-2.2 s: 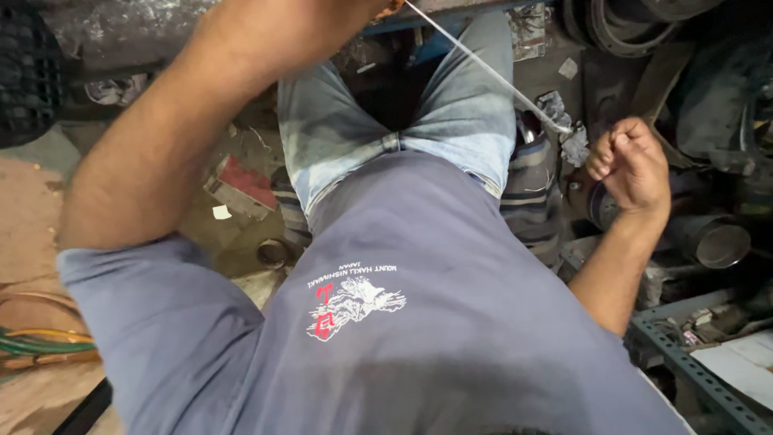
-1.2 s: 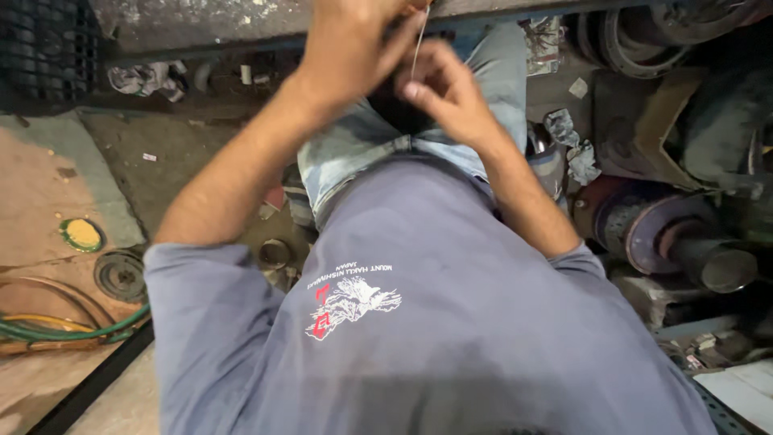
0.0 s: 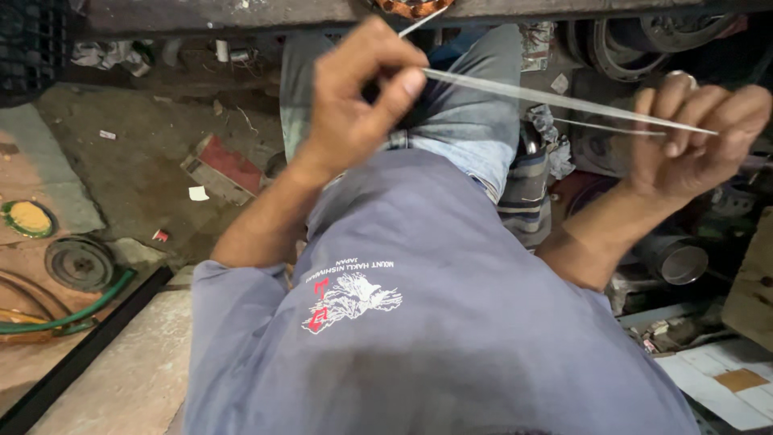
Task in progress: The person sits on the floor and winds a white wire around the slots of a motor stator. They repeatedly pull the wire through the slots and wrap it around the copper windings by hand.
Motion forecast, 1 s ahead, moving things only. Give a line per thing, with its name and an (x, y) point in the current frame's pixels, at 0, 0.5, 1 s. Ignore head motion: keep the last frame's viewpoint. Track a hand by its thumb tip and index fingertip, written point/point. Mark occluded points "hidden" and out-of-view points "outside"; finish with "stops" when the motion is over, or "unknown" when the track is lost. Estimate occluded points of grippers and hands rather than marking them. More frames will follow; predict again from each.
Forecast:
white binding wire: (556, 100) (495, 102) (420, 106)
right hand: (732, 139)/(705, 136) (594, 129)/(591, 73) (487, 111)/(483, 91)

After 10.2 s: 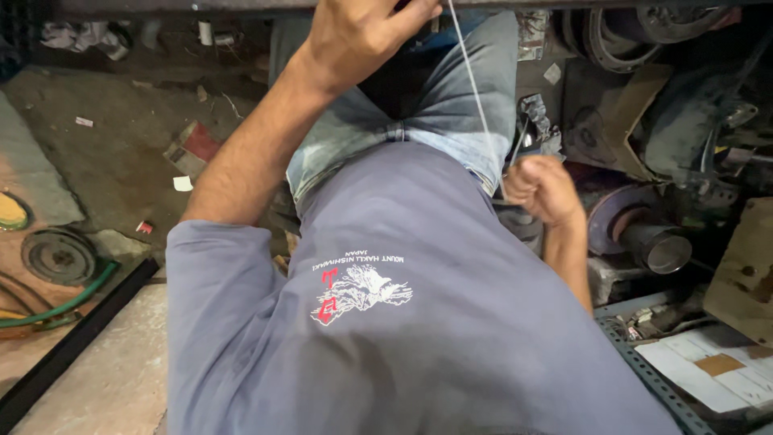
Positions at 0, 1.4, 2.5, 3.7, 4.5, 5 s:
white binding wire: (473, 85) (425, 60) (381, 36) outside (417, 22) (409, 7)
left hand: (423, 12)/(425, 1) (455, 118)/(452, 72) (398, 81)/(384, 87) (399, 59)/(393, 45) (386, 30)/(393, 45) (379, 23)/(377, 34)
right hand: (539, 159)/(550, 182) (473, 105)/(471, 110) (459, 91)/(450, 80) outside outside outside

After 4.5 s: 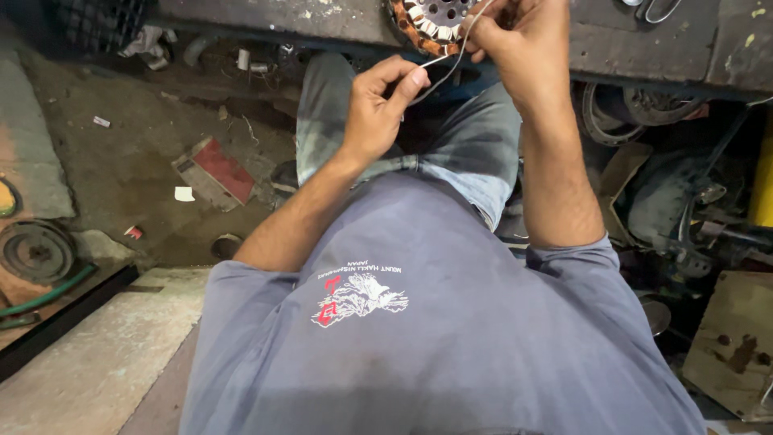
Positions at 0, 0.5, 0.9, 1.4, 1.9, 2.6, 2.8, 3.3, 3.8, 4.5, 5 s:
white binding wire: (447, 73) (442, 60) (450, 54) (438, 57) (437, 42) (406, 73) (395, 76) (466, 68) (496, 110) (426, 108) (455, 122)
left hand: (420, 76)/(423, 88) (416, 69)/(411, 78) (435, 70)/(421, 44) (452, 18)/(442, 7) (448, 18)/(434, 16) outside outside unknown

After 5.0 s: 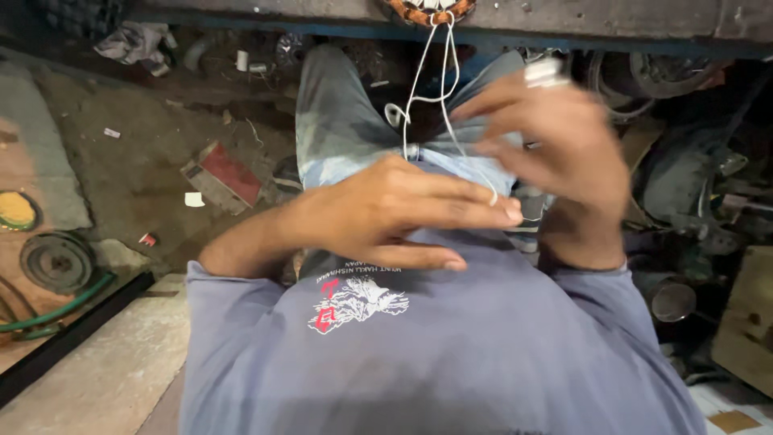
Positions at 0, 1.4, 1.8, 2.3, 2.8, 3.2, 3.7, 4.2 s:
white binding wire: (444, 103) (387, 67) (410, 126) (468, 142) (400, 129) (443, 129) (407, 112) (527, 85)
left hand: (450, 261)/(496, 216) (311, 212)/outside (357, 340)/(459, 176) (430, 342)/(524, 217) (467, 321)/(537, 191) (494, 308)/(563, 197) (374, 320)/(460, 227) (398, 32)/outside
right hand: (492, 153)/(505, 139) (439, 64)/(451, 65) (428, 115)/(430, 74) (458, 48)/(468, 34) (406, 103)/(412, 100) (416, 82)/(439, 65) (614, 102)/(588, 129) (648, 141)/(631, 150)

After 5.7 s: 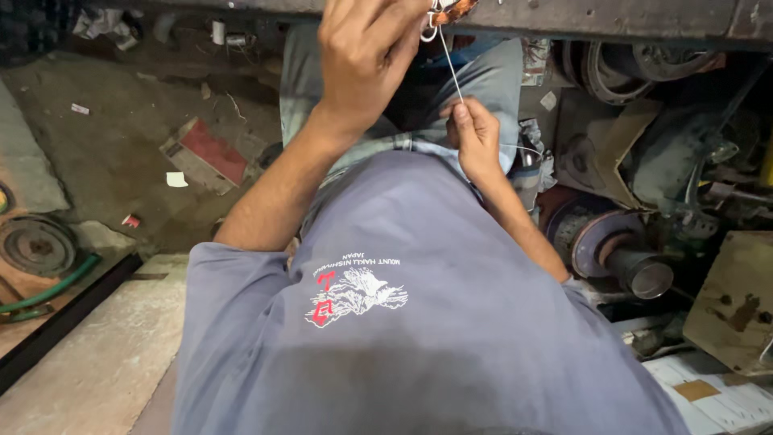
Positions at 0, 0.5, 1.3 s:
left hand: (425, 17)/(422, 1) (421, 35)/(435, 13) (423, 32)/(426, 17)
right hand: (462, 107)/(447, 116) (471, 111)/(461, 111) (495, 89)/(487, 123)

